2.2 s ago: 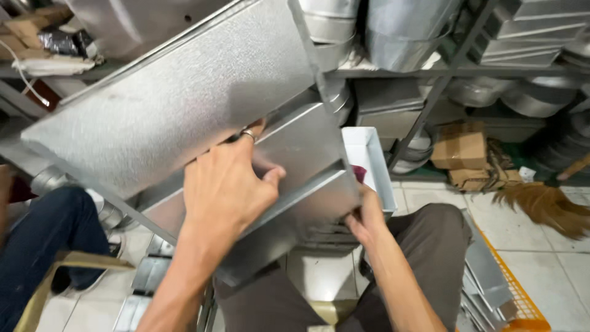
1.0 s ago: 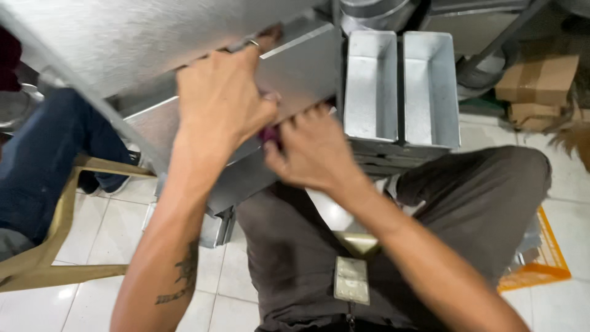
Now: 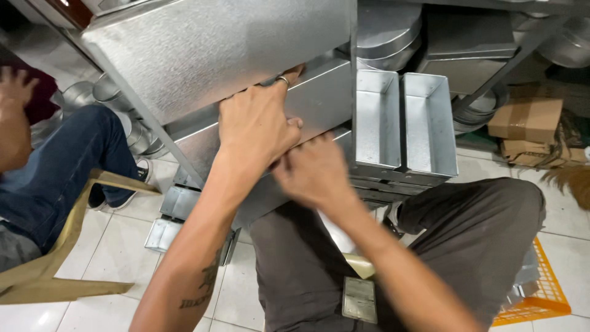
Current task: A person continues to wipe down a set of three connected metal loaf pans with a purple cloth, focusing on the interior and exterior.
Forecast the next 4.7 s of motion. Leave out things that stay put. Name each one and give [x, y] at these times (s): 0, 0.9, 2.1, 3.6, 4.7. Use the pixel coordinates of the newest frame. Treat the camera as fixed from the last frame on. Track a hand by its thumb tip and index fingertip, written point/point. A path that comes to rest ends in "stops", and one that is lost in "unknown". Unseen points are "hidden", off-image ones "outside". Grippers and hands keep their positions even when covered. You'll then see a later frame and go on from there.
set of three connected metal loaf pans: [244, 97] [230, 97] [237, 90] [235, 88] [235, 97]
purple cloth: [277, 163] [279, 178] [273, 183] [281, 174] [324, 61]
left hand: [292, 126]/[288, 90] [276, 106]/[269, 65] [286, 106]/[271, 63] [285, 116]/[261, 63] [277, 134]/[268, 78]
right hand: [272, 164]/[285, 163] [280, 200]/[285, 196] [281, 203]/[272, 190] [290, 198]/[284, 183] [309, 106]/[300, 81]

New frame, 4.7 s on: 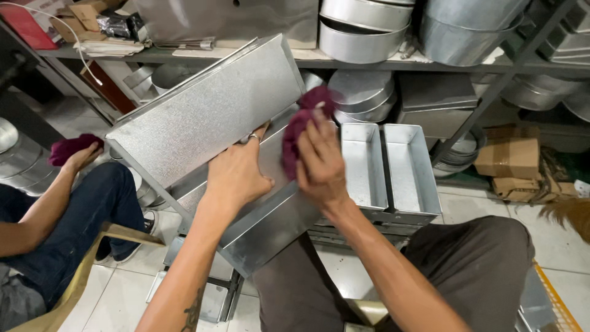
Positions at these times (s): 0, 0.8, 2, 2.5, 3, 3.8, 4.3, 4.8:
set of three connected metal loaf pans: [235, 157] [244, 161] [269, 160] [277, 160] [280, 161] [262, 160] [263, 159] [258, 154]
purple cloth: [304, 127] [266, 161] [236, 198] [242, 201] [258, 191] [271, 180] [283, 175] [311, 173]
left hand: [271, 185]/[263, 140] [205, 137]/[198, 102] [271, 121]/[245, 76] [278, 124]/[259, 73] [285, 132]/[269, 80] [255, 133]/[245, 73] [257, 130]/[244, 71] [246, 125]/[227, 78]
right hand: [295, 161]/[287, 143] [276, 171]/[266, 151] [245, 207]/[249, 191] [252, 196]/[247, 179] [267, 202]/[279, 204] [287, 186]/[277, 166] [294, 190]/[282, 170] [300, 203]/[310, 177]

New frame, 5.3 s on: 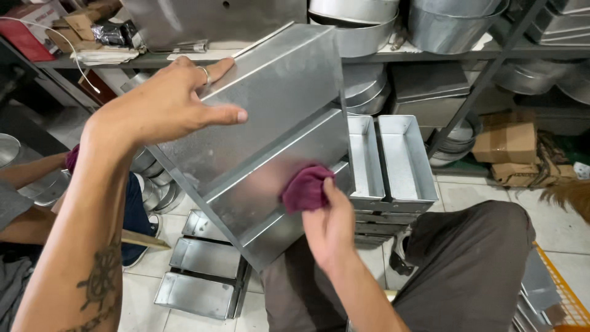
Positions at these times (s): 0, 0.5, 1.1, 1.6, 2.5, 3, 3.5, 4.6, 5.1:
set of three connected metal loaf pans: [258, 148] [254, 145] [277, 160] [276, 162] [274, 167] [261, 165] [249, 168] [252, 168] [193, 226]
purple cloth: [306, 187] [264, 207] [271, 81] [283, 63] [284, 110] [344, 55] [324, 110] [340, 100] [247, 135]
left hand: [247, 118]/[191, 115] [250, 112]/[223, 57] [269, 129]/[237, 77] [256, 167]/[173, 89] [247, 210]/[166, 150] [232, 213]/[152, 159] [167, 209]/[158, 169] [177, 195]/[171, 180] [91, 228]/[32, 178]
right hand: [327, 183]/[319, 172] [271, 206]/[268, 199] [291, 112]/[277, 80] [290, 93]/[271, 77] [309, 160]/[296, 119] [350, 88]/[343, 81] [304, 158]/[308, 129] [343, 101]/[336, 90] [257, 136]/[249, 142]

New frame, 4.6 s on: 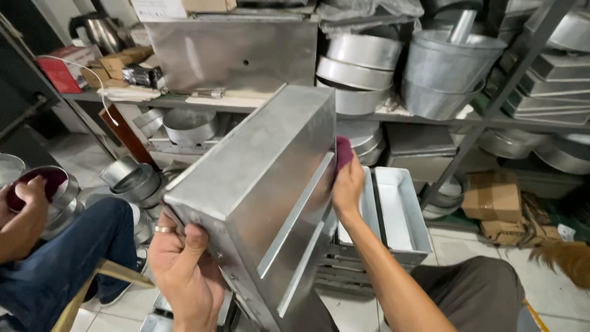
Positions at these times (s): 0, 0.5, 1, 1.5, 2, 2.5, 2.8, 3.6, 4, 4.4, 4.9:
set of three connected metal loaf pans: [263, 207] [202, 260] [166, 285] [193, 315] [238, 316] [247, 317] [247, 311] [241, 303] [244, 307] [243, 307] [236, 305]
purple cloth: [343, 153] [256, 177] [220, 242] [196, 265] [235, 252] [238, 214] [253, 271] [250, 267] [256, 275] [257, 277] [253, 275]
left hand: [198, 228]/[191, 213] [135, 251]/[87, 203] [101, 227]/[78, 229] [152, 245]/[136, 252] [205, 225]/[211, 221] [218, 226]/[227, 219] [223, 222]/[228, 224] [232, 233]/[221, 219] [245, 238]/[226, 219] [246, 240]/[228, 218] [241, 238]/[222, 216]
right hand: [346, 155]/[340, 144] [265, 178]/[256, 183] [242, 289]/[230, 254] [201, 309]/[185, 278] [223, 292]/[212, 263] [228, 246]/[223, 216] [251, 308]/[241, 276] [254, 294]/[235, 279] [257, 256]/[257, 249] [256, 245]/[255, 244] [347, 265]/[332, 248]

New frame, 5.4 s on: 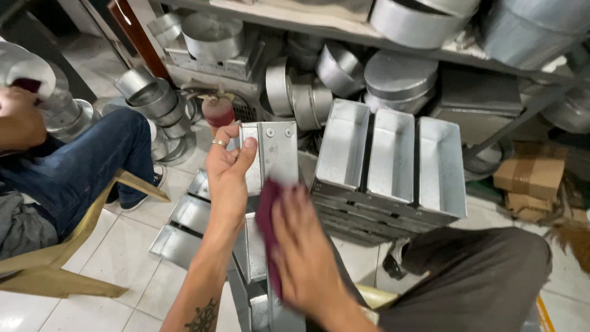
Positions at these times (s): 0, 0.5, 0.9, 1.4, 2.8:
set of three connected metal loaf pans: [267, 235] [269, 228] [274, 223] [292, 211] [296, 210]
purple cloth: [275, 226] [284, 254] [303, 260] [304, 283] [358, 265]
left hand: [251, 144]/[243, 139] [252, 139]/[243, 130] [255, 128]/[247, 119] [285, 111]/[276, 104] [315, 290]/[315, 285]
right hand: [277, 250]/[278, 208] [290, 277]/[282, 245] [307, 260]/[304, 242] [307, 275]/[308, 274] [334, 301]/[323, 270]

